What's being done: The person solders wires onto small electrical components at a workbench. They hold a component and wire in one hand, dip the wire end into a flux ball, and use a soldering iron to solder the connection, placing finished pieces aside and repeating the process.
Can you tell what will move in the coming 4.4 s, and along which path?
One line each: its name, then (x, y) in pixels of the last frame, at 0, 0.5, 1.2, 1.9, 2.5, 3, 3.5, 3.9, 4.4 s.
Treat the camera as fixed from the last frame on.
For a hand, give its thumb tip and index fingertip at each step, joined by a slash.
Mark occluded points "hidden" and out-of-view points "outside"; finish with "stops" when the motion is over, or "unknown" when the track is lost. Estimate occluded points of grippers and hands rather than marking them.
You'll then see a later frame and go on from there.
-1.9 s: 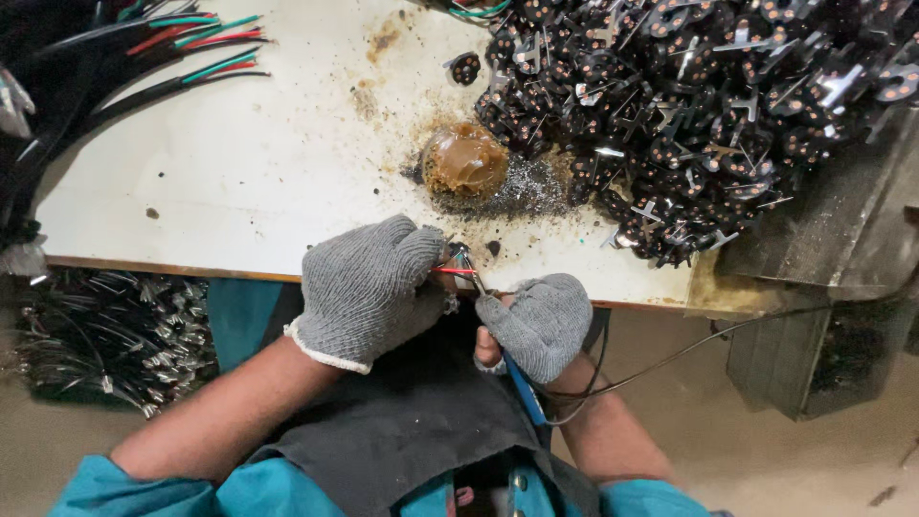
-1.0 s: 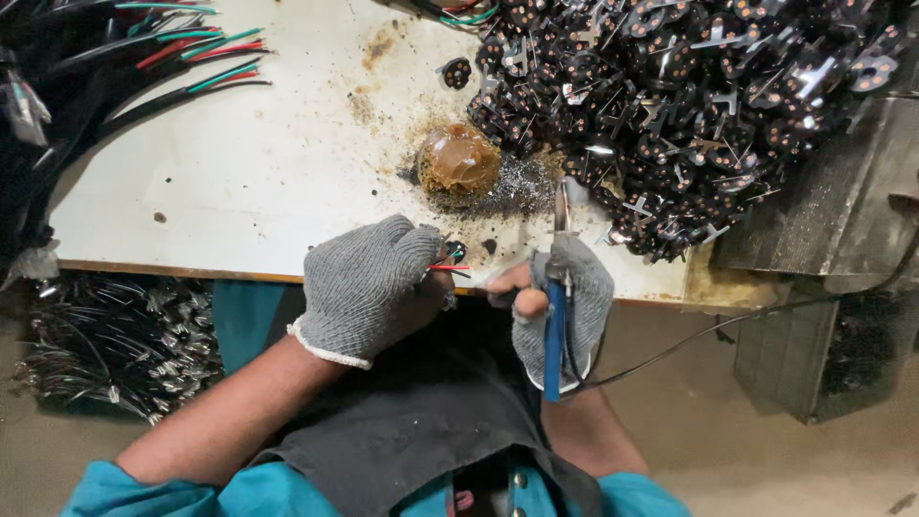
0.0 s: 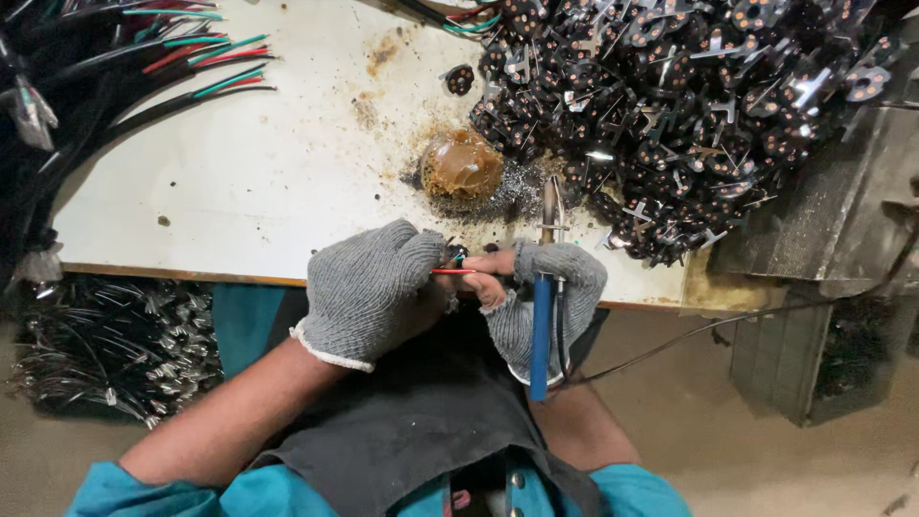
blue-handled soldering iron: (544, 290) (566, 294) (551, 293) (569, 278) (561, 278) (540, 298) (529, 303) (514, 291) (503, 291)
black cable with red and green wires: (445, 270) (448, 288) (433, 286) (380, 163) (382, 165) (363, 231) (436, 318) (417, 268) (435, 262)
small round black component: (457, 254) (479, 255) (430, 222) (392, 98) (395, 107) (398, 172) (469, 287) (448, 259) (445, 259)
left hand: (441, 277)/(427, 266) (458, 309)/(463, 285) (458, 299)/(441, 291) (411, 182)/(395, 174) (412, 178)/(395, 173) (393, 248)/(382, 244) (447, 353)/(440, 332) (428, 282)/(417, 268) (433, 278)/(424, 263)
right hand: (467, 272)/(507, 259) (482, 291)/(517, 269) (475, 294)/(492, 281) (504, 248)/(566, 249) (502, 250)/(557, 246) (475, 270)/(526, 271) (464, 291)/(483, 280) (455, 278)/(463, 246) (443, 288)/(458, 252)

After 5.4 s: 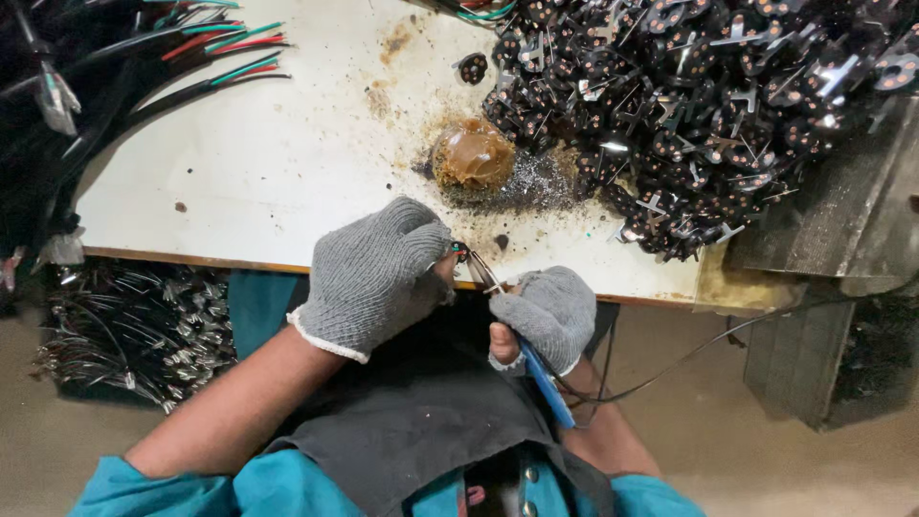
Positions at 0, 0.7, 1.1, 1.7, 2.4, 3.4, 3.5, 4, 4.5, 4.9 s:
blue-handled soldering iron: (520, 340) (511, 346) (522, 342) (507, 348) (609, 303) (531, 282) (535, 277) (534, 244) (525, 271) (537, 271)
black cable with red and green wires: (451, 250) (451, 250) (455, 251) (453, 250) (453, 249) (456, 248) (458, 245) (454, 244) (390, 282) hidden
small round black component: hidden hidden hidden hidden hidden (480, 256) (480, 256) (500, 214) (512, 219) (497, 229)
left hand: (450, 263)/(440, 250) (445, 276)/(445, 248) (454, 266)/(442, 251) (457, 260)/(441, 254) (453, 259)/(443, 251) (452, 259)/(438, 254) (449, 258)/(438, 252) (451, 255)/(442, 241) (365, 303)/(360, 285) (524, 273)/(539, 228)
right hand: (490, 321)/(493, 301) (490, 335)/(488, 308) (496, 325)/(492, 299) (486, 326)/(480, 315) (572, 302)/(607, 255) (486, 261)/(499, 249) (484, 257)/(490, 247) (497, 223)/(511, 206) (498, 241)/(498, 241) (504, 247)/(504, 229)

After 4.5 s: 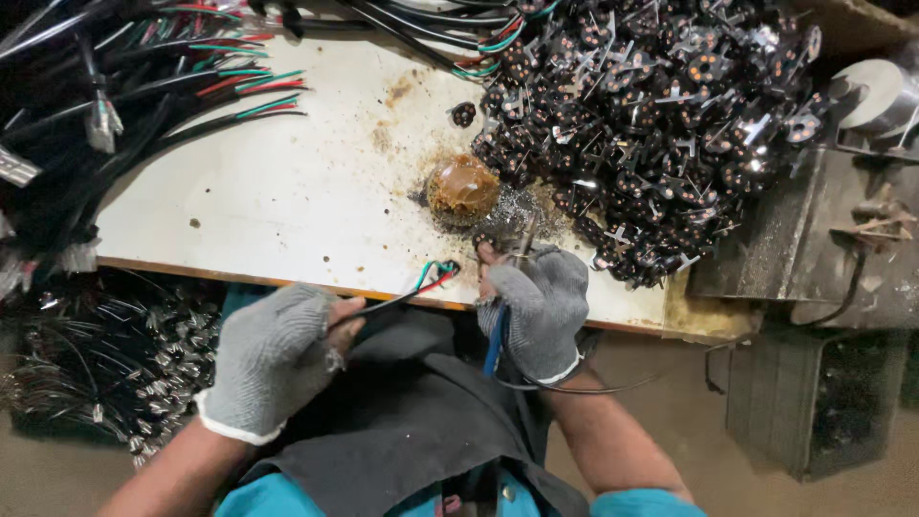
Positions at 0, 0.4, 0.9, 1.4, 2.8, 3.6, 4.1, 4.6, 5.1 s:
blue-handled soldering iron: (507, 294) (519, 295) (514, 293) (515, 298) (544, 344) (539, 338) (551, 329) (540, 323) (543, 283)
black cable with red and green wires: hidden hidden (56, 34) (146, 104) (427, 326) (434, 320) (429, 324) (427, 312) (381, 181)
small round black component: (495, 247) (482, 256) (466, 267) stops
left hand: (357, 322)/(354, 304) (505, 286)/(518, 244) (53, 111)/(11, 67) (101, 167)/(105, 145) (445, 341)/(434, 338) (440, 336)/(437, 320) (444, 343)/(442, 330) (441, 329)/(434, 315) (411, 199)/(391, 189)
right hand: (483, 268)/(483, 266) (489, 273)/(488, 257) (459, 283)/(482, 259) (453, 289)/(490, 268) (464, 335)/(475, 321) (462, 327)/(499, 312) (474, 335)/(520, 307) (467, 319)/(508, 296) (493, 258)/(511, 259)

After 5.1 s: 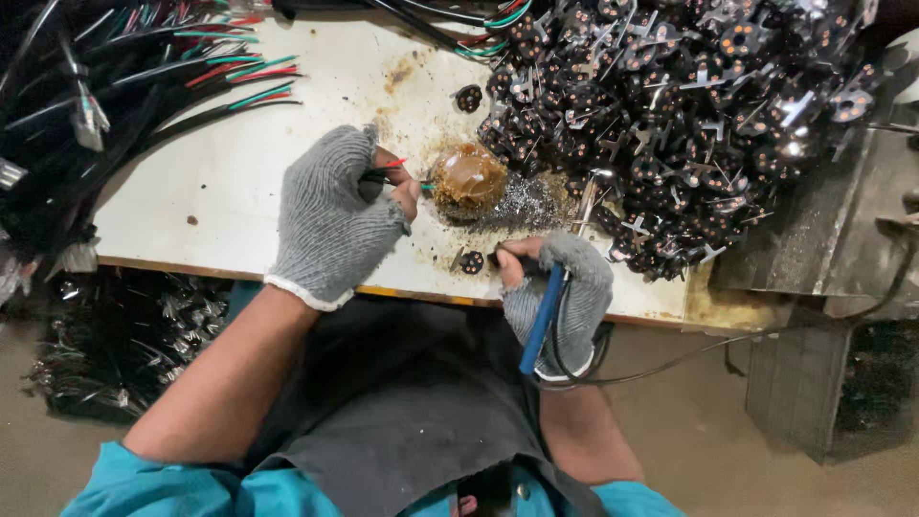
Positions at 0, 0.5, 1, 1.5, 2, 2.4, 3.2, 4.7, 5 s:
blue-handled soldering iron: (556, 279) (524, 292) (517, 309) (527, 345) (523, 353) (508, 361) (520, 359) (525, 343) (516, 342)
black cable with red and green wires: (382, 174) (393, 175) (418, 282) (440, 278) (443, 279) stops
left hand: (414, 192)/(393, 182) (423, 191)/(397, 177) (428, 295)/(424, 282) (447, 286)/(435, 279) (445, 286)/(428, 280) (447, 293)/(432, 280) (448, 284)/(432, 278) (447, 288)/(437, 275) (447, 289)/(443, 270)
right hand: (503, 252)/(522, 253) (469, 280)/(486, 250) (457, 313)/(494, 280) (489, 342)/(506, 306) (493, 331)/(497, 312) (485, 345)/(478, 326) (491, 339)/(489, 322) (489, 320)/(498, 300) (481, 320)/(488, 301)

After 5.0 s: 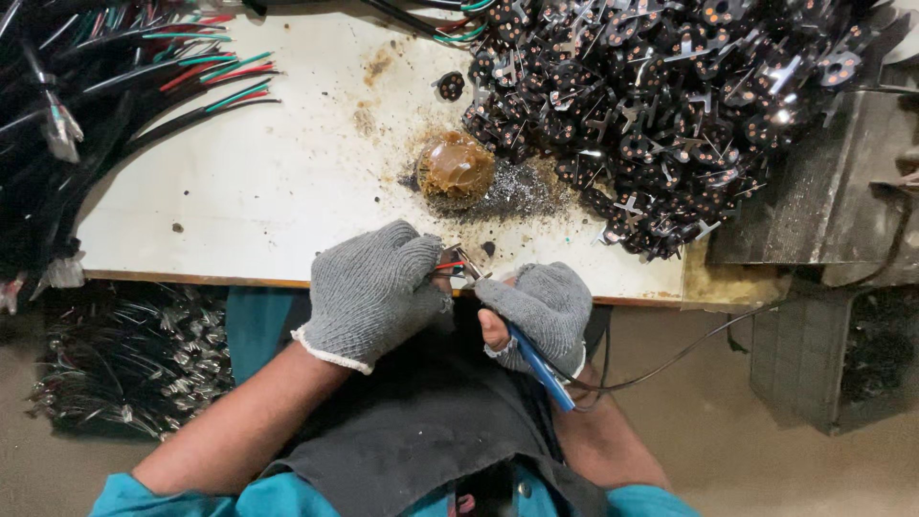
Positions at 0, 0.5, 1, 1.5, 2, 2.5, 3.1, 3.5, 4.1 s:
blue-handled soldering iron: (515, 330) (540, 342) (555, 293) (538, 292) (562, 306) (548, 279) (538, 281) (534, 284) (523, 307)
black cable with red and green wires: (441, 267) (434, 264) (420, 269) (429, 280) (404, 266) (380, 166) (377, 167) (373, 161) (402, 290)
small round black component: (449, 258) (459, 259) (452, 245) (448, 230) (417, 202) (397, 120) (397, 129) (397, 124) (444, 266)
left hand: (442, 281)/(437, 263) (444, 277)/(429, 256) (434, 283)/(424, 282) (443, 291)/(437, 283) (432, 264)/(410, 265) (412, 181)/(390, 175) (410, 177)/(393, 172) (411, 174)/(391, 171) (420, 317)/(408, 312)
right hand: (478, 310)/(484, 292) (500, 312)/(510, 291) (518, 285)/(532, 251) (456, 286)/(479, 279) (485, 284)/(542, 277) (481, 261)/(524, 251) (478, 258)/(520, 249) (479, 258)/(521, 249) (447, 293)/(476, 259)

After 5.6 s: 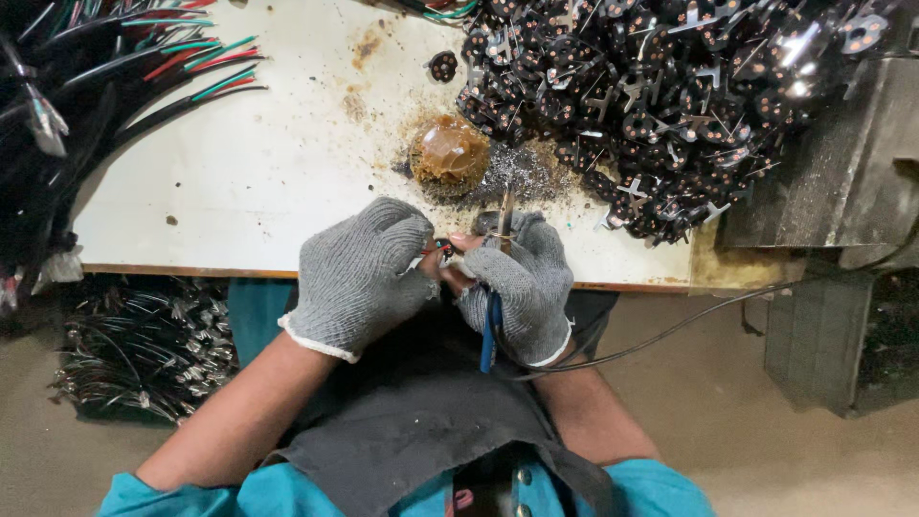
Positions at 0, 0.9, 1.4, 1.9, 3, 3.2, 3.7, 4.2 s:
blue-handled soldering iron: (495, 284) (517, 329) (510, 333) (522, 333) (547, 303) (645, 261) (621, 209) (541, 273)
small round black component: hidden hidden hidden hidden hidden hidden (564, 163) (487, 239)
right hand: (442, 262)/(455, 250) (483, 311)/(484, 285) (482, 316)/(477, 295) (491, 313)/(490, 290) (513, 297)/(525, 259) (601, 237)/(630, 208) (559, 174)/(617, 159) (500, 249)/(494, 236)

